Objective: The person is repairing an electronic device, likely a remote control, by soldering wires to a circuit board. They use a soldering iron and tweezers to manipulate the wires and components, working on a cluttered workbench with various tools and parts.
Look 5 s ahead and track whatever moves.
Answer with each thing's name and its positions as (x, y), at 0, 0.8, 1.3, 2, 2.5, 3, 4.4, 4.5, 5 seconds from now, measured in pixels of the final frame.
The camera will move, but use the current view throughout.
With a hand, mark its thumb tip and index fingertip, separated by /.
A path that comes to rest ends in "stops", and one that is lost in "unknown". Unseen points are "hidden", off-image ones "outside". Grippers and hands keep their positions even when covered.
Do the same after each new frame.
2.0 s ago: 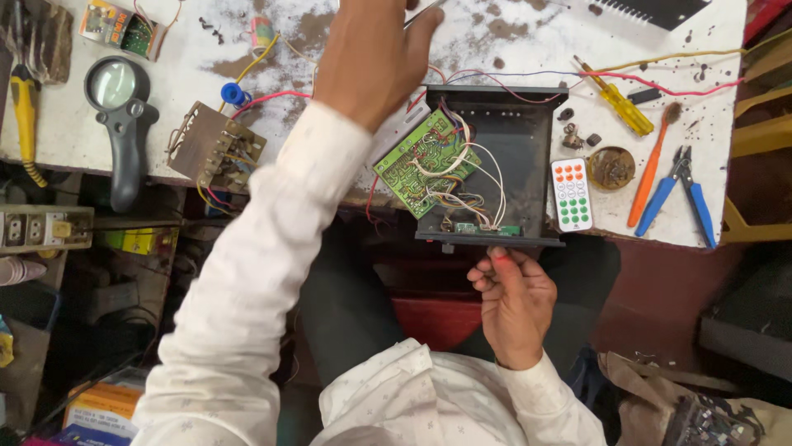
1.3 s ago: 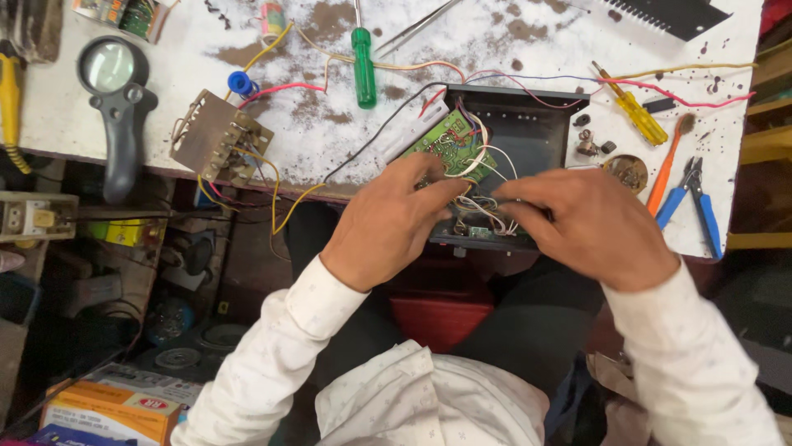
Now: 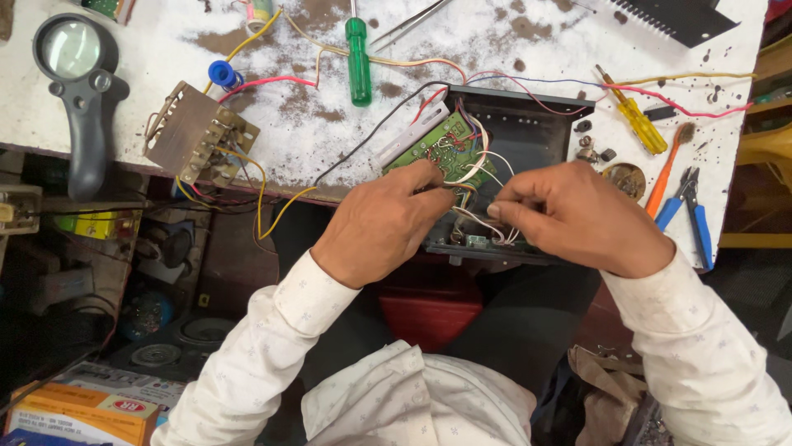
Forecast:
bunch of thin white wires: (485, 198) (491, 194) (499, 201) (490, 202) (502, 193) (504, 200) (508, 201) stops
left hand: (434, 213)/(451, 201) (463, 219)/(456, 209) (472, 218)/(490, 207) (461, 223)/(467, 222) (512, 232)/(501, 218) (507, 219)/(504, 213) (516, 219)/(508, 213) (518, 221)/(512, 213) (519, 218)/(512, 208)
right hand: (494, 211)/(501, 213) (510, 226)/(517, 217) (516, 223)/(519, 207) (509, 227)/(512, 219) (520, 214)/(515, 220) (529, 217)/(527, 193) (539, 214)/(537, 206) (538, 213)/(541, 208) (545, 206)/(542, 198)

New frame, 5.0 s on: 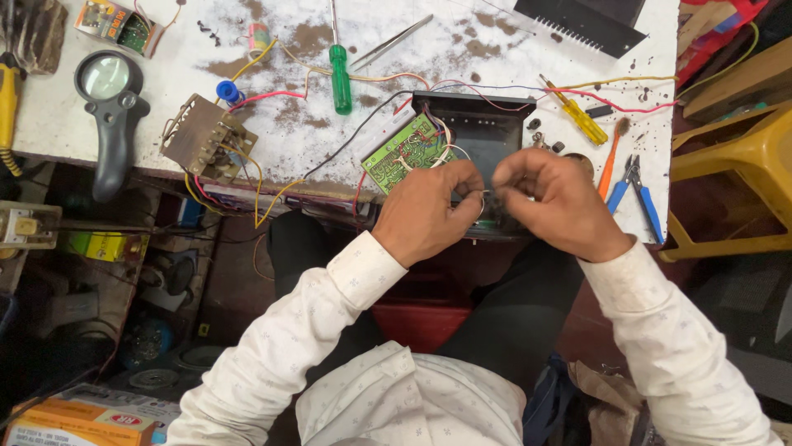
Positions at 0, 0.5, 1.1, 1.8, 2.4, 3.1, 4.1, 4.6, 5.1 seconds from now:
right hand: (502, 188)/(499, 182) (495, 186)/(494, 186) (511, 165)/(506, 166) (488, 191)/(484, 189) (484, 189)/(482, 185) (483, 190)/(483, 187) (487, 187)/(485, 185) (484, 193)/(483, 191) (480, 206)/(481, 201)

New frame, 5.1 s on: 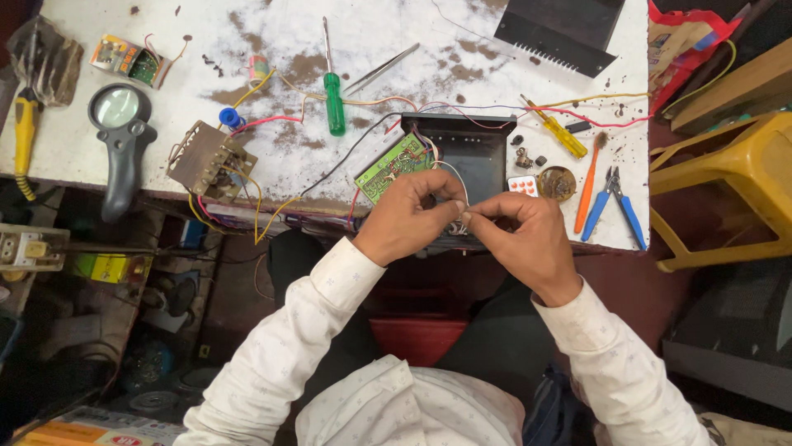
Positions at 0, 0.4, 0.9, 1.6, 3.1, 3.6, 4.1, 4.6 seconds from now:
right hand: (467, 219)/(469, 214) (483, 211)/(474, 198) (487, 221)/(481, 207) (488, 211)/(488, 194) (488, 205)/(484, 221) (491, 220)/(477, 204) (483, 223)/(485, 213) (492, 207)/(491, 196)

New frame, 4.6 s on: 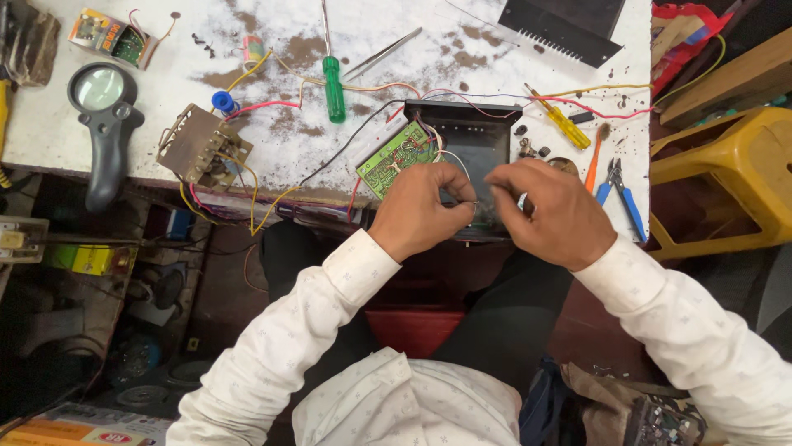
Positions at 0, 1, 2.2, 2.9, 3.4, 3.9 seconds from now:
left hand: (468, 207)/(463, 200) (465, 204)/(462, 197) (457, 201)/(455, 191) (447, 209)/(439, 208) (463, 199)/(450, 197) (455, 183)/(444, 186)
right hand: (498, 196)/(496, 186) (496, 197)/(494, 182) (500, 194)/(498, 194) (471, 206)/(456, 211) (483, 184)/(482, 205) (480, 191)/(472, 195)

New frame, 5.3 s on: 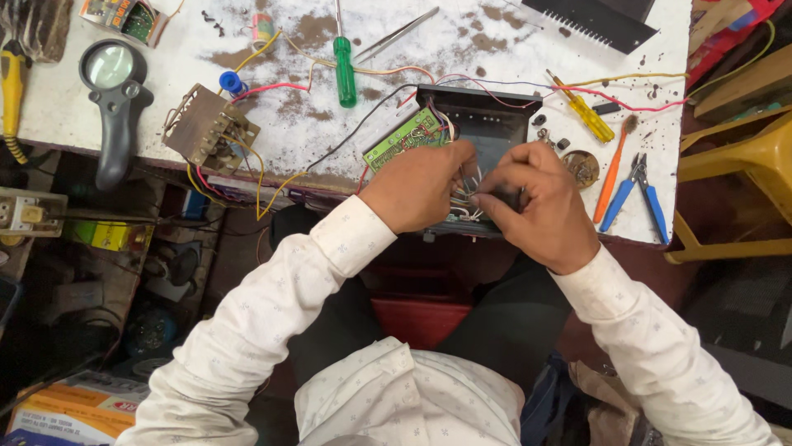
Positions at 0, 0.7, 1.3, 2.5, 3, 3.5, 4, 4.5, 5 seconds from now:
left hand: (452, 188)/(462, 172) (443, 198)/(455, 188) (437, 208)/(446, 207) (451, 184)/(450, 181) (461, 188)/(465, 186) (464, 194)/(467, 190) (463, 188)/(466, 185) stops

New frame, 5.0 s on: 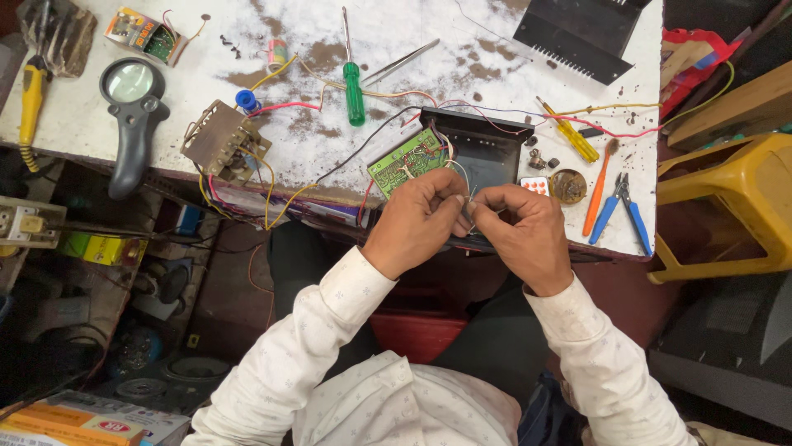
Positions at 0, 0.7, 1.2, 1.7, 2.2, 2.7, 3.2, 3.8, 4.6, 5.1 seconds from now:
left hand: (458, 201)/(463, 202) (458, 202)/(465, 199) (463, 202)/(468, 200) (468, 203)/(469, 205) (469, 211)/(467, 213) (463, 214)/(464, 209) (461, 218)/(464, 212) (463, 215)/(463, 208) (451, 198)/(436, 144) (309, 259)/(308, 286)
right hand: (475, 207)/(473, 207) (476, 205)/(471, 205) (479, 205)/(472, 208) (486, 207)/(482, 206) (485, 205)/(487, 204) (497, 193)/(489, 204) (481, 217)/(483, 205) (489, 215)/(491, 196) (617, 169)/(601, 190) (637, 252)/(620, 255)

